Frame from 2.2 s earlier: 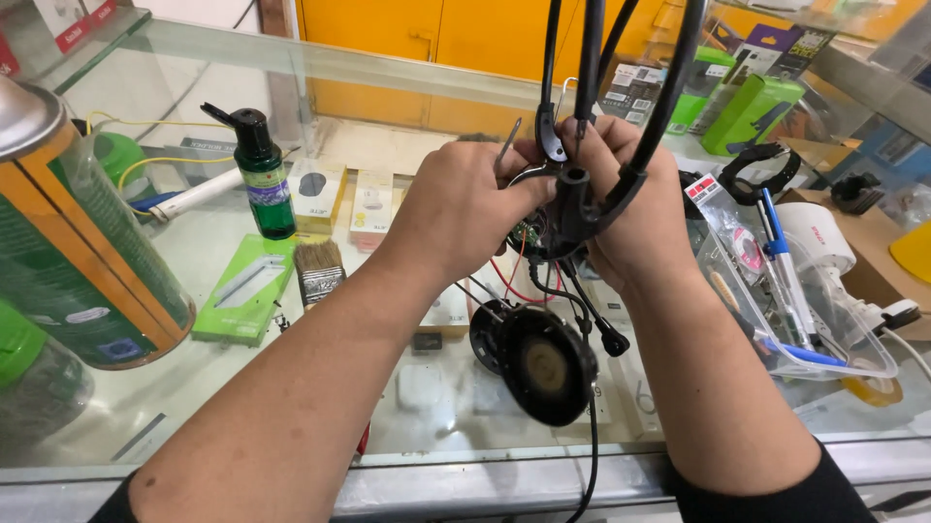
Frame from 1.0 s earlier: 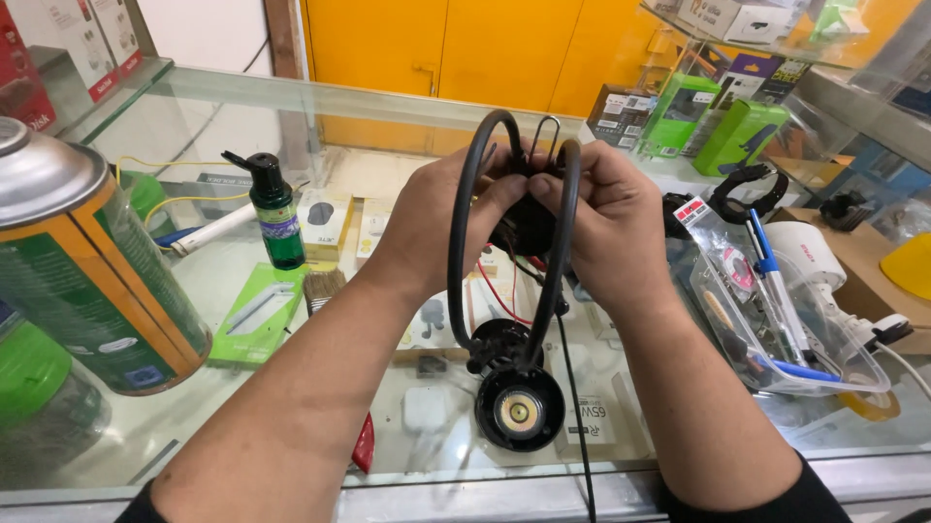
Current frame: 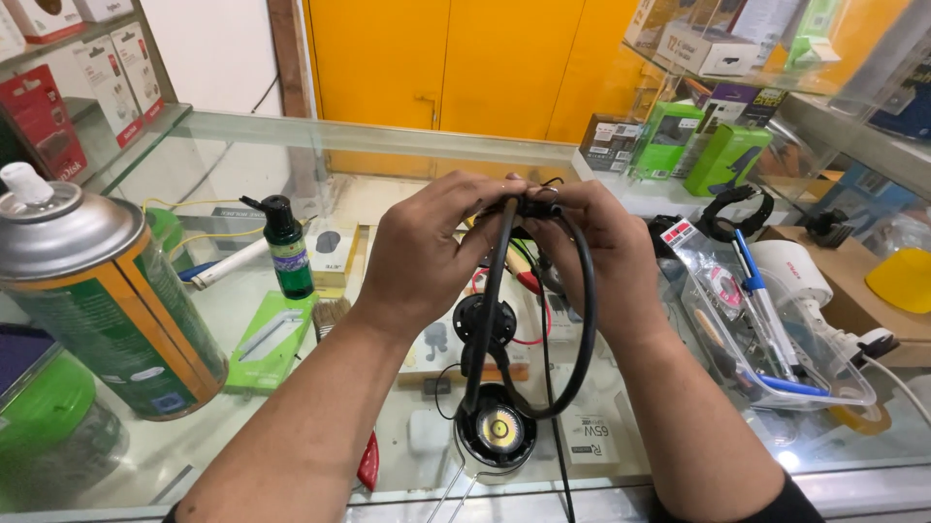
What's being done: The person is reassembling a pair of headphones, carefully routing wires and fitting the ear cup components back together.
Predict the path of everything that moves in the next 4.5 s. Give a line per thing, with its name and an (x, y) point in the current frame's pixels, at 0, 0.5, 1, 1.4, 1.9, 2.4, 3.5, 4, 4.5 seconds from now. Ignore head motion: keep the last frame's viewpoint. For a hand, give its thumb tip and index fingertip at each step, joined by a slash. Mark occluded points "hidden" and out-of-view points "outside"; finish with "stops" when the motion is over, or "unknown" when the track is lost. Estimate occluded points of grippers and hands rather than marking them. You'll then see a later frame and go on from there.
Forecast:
black disassembled headphones: (516, 305) (510, 305) (555, 284) (564, 278) (535, 286) (533, 291) (553, 286) (548, 298) (518, 306)
small red-handled screwdriver: hidden hidden (476, 203) (458, 194) (462, 200) (477, 208) hidden hidden hidden
left hand: (516, 208)/(525, 184) (510, 209)/(522, 172) (528, 221)/(517, 197) (487, 208)/(490, 207) (524, 210)/(516, 202) (497, 198)/(525, 185) (500, 212)/(537, 165) (477, 228)/(540, 149) (514, 204)/(531, 174)
right hand: (532, 221)/(539, 197) (530, 216)/(538, 191) (549, 199)/(545, 174) (546, 195)/(541, 171) (538, 206)/(536, 172) (543, 205)/(532, 178) (547, 207)/(545, 181) (544, 217)/(547, 216) (539, 215)/(529, 185)

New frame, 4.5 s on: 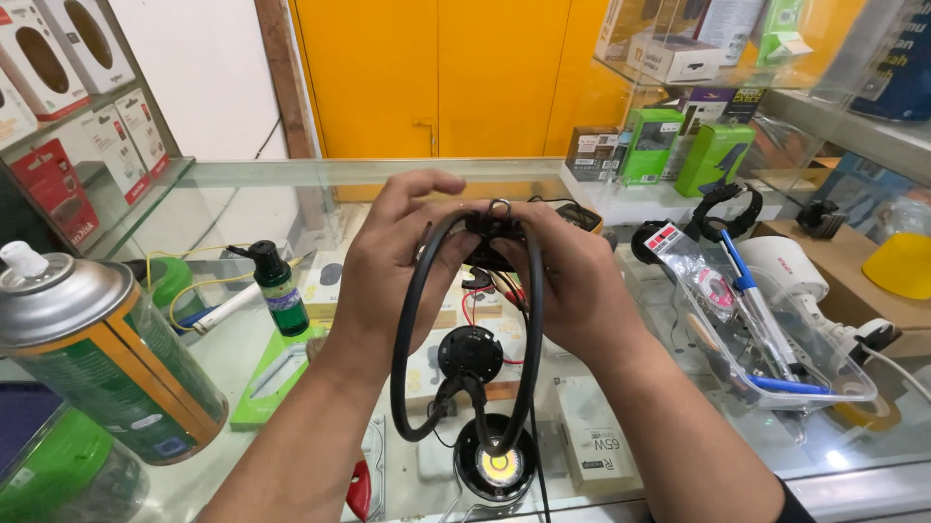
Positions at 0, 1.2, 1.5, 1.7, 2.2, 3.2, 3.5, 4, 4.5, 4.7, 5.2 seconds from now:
black disassembled headphones: (487, 327) (518, 307) (506, 318) (497, 318) (515, 322) (479, 304) (489, 306) (465, 315) (453, 318) (448, 320) (448, 327)
small red-handled screwdriver: hidden (431, 233) (427, 228) (419, 222) (422, 219) (285, 382) (261, 372) (407, 249) (405, 247) (405, 258) (391, 250)
left hand: (473, 230)/(486, 201) (490, 235)/(491, 214) (485, 240)/(492, 227) (482, 240)/(485, 218) (482, 244)/(488, 241) (278, 417)/(267, 435) (264, 393)/(255, 402) (468, 242)/(472, 247) (461, 239)/(456, 249) (457, 236)/(458, 245) (450, 236)/(449, 248)
right hand: (503, 237)/(489, 210) (506, 222)/(510, 244) (501, 241)/(503, 246) (485, 257)/(473, 244) (494, 247)/(490, 270) (498, 240)/(497, 263) (484, 246)/(479, 261) (472, 254)/(473, 265) (474, 253)/(472, 268) (473, 257)/(471, 269) (464, 260)/(458, 270)

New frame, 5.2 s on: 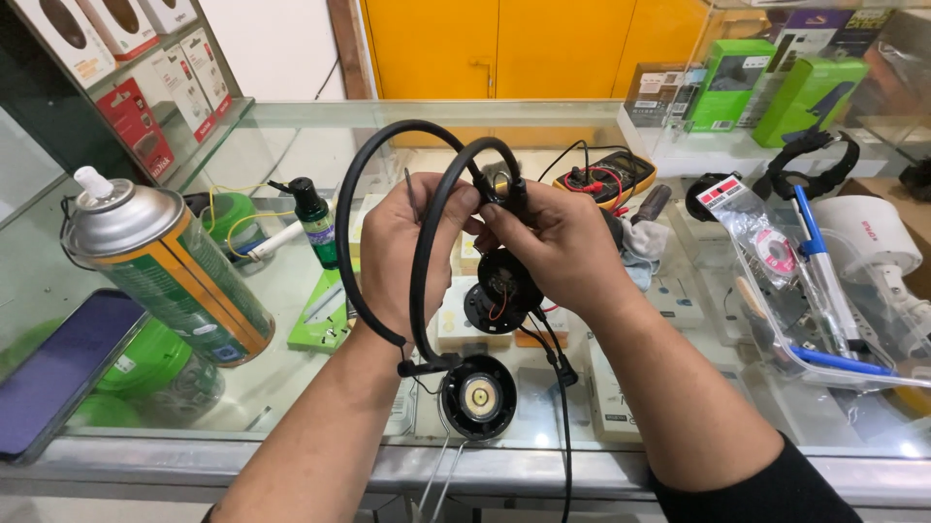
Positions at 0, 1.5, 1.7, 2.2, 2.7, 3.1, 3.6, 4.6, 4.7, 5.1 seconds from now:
black disassembled headphones: (465, 276) (458, 276) (455, 277) (453, 277) (448, 286) (453, 293) (478, 293) (520, 260) (516, 260) (513, 266)
small red-handled screwdriver: (412, 196) (409, 197) (404, 196) (417, 253) (412, 257) (406, 236) (413, 230) (495, 223) (494, 218) (483, 222)
left hand: (471, 185)/(472, 197) (468, 194)/(465, 195) (464, 193)/(460, 198) (465, 197)/(463, 203) (472, 205)/(462, 215) (478, 216)/(465, 228) (488, 236)/(475, 240) (487, 220)/(510, 209) stops
right hand: (485, 210)/(479, 220) (482, 213)/(475, 218) (481, 213)/(476, 223) (483, 219)/(476, 224) (478, 226)/(471, 229) (480, 229)/(476, 245) (483, 239)/(494, 269) (571, 192)/(568, 214) (568, 194)/(564, 214) (556, 197)/(557, 217)

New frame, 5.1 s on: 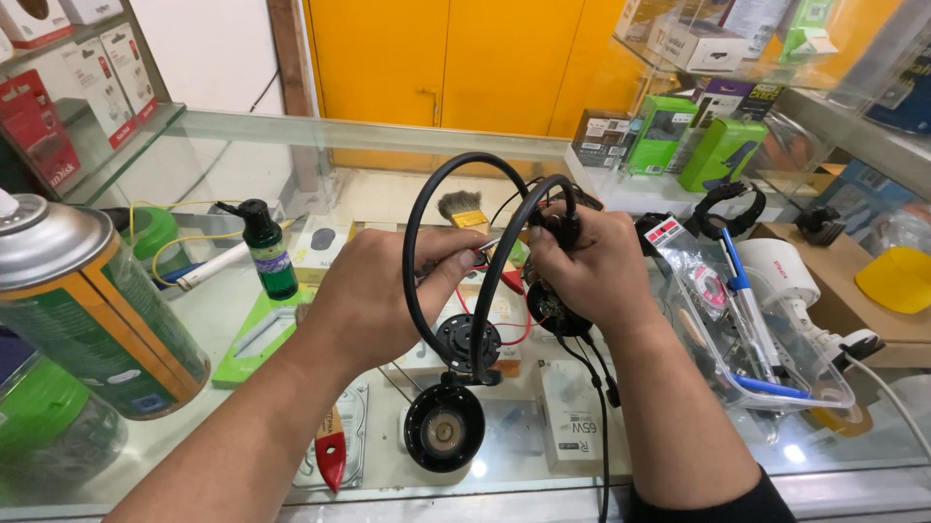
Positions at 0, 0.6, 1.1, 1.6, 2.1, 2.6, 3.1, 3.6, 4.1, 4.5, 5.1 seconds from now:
black disassembled headphones: (487, 298) (488, 300) (487, 301) (474, 298) (465, 299) (460, 300) stops
left hand: (468, 248)/(492, 241) (464, 246)/(490, 240) (460, 246)/(487, 236) (466, 260)/(477, 273) (461, 250)/(468, 288) (463, 266)/(457, 270) (454, 245)/(451, 286) (449, 266)/(469, 306) (439, 260)/(451, 299) (464, 253)/(454, 271) (439, 268)/(468, 292)
right hand: (532, 231)/(532, 250) (530, 229)/(528, 246) (530, 229)/(529, 249) (529, 236)/(525, 243) (510, 239)/(518, 258) (505, 238)/(517, 255) (502, 238)/(516, 257) (500, 236)/(505, 255) stops

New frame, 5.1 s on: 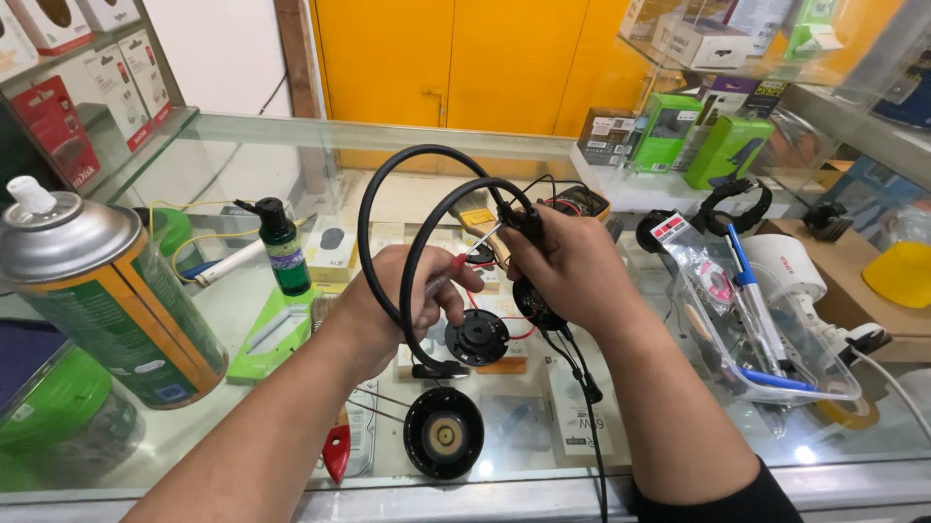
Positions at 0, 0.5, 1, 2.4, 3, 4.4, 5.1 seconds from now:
left hand: (450, 266)/(477, 289) (454, 272)/(462, 302) (472, 278)/(480, 267) (475, 276)/(471, 243) (447, 244)/(467, 282) (454, 250)/(466, 282) (453, 253)/(454, 265)
right hand: (507, 239)/(512, 257) (505, 243)/(513, 262) (505, 242)/(505, 267) (509, 230)/(502, 251) (506, 228)/(505, 247) (504, 227)/(497, 242) (502, 241)/(492, 217)

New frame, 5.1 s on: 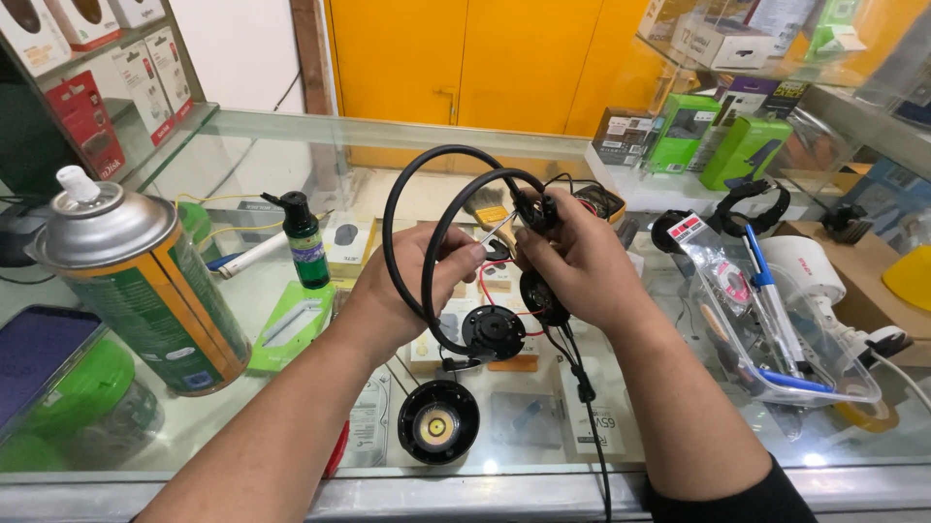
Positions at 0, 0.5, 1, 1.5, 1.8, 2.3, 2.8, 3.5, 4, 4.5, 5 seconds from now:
black disassembled headphones: (473, 288) (477, 284) (475, 293) (477, 297) (480, 299) (483, 297) (480, 283) (513, 286) (515, 296) (527, 287) (523, 289)
small red-handled screwdriver: (482, 243) (479, 242) (480, 250) (494, 244) (501, 244) (504, 234) (481, 242) (475, 176) (461, 187) (453, 173) (445, 178)
left hand: (476, 247)/(476, 260) (472, 248)/(487, 253) (477, 254)/(500, 248) (461, 272)/(493, 239) (464, 266)/(499, 242) (480, 267)/(503, 241) (487, 264)/(483, 251) (508, 194)/(504, 196) (491, 200)/(499, 201) (473, 194)/(465, 220) (467, 196)/(457, 220)
right hand: (523, 237)/(513, 213) (525, 218)/(507, 208) (515, 232)/(515, 249) (517, 245)/(525, 263) (516, 249)/(519, 255) (521, 235)/(527, 253) (519, 213)/(516, 218) (511, 226)/(514, 214) (493, 247)/(507, 224) (482, 255)/(513, 215) (499, 252)/(506, 201)

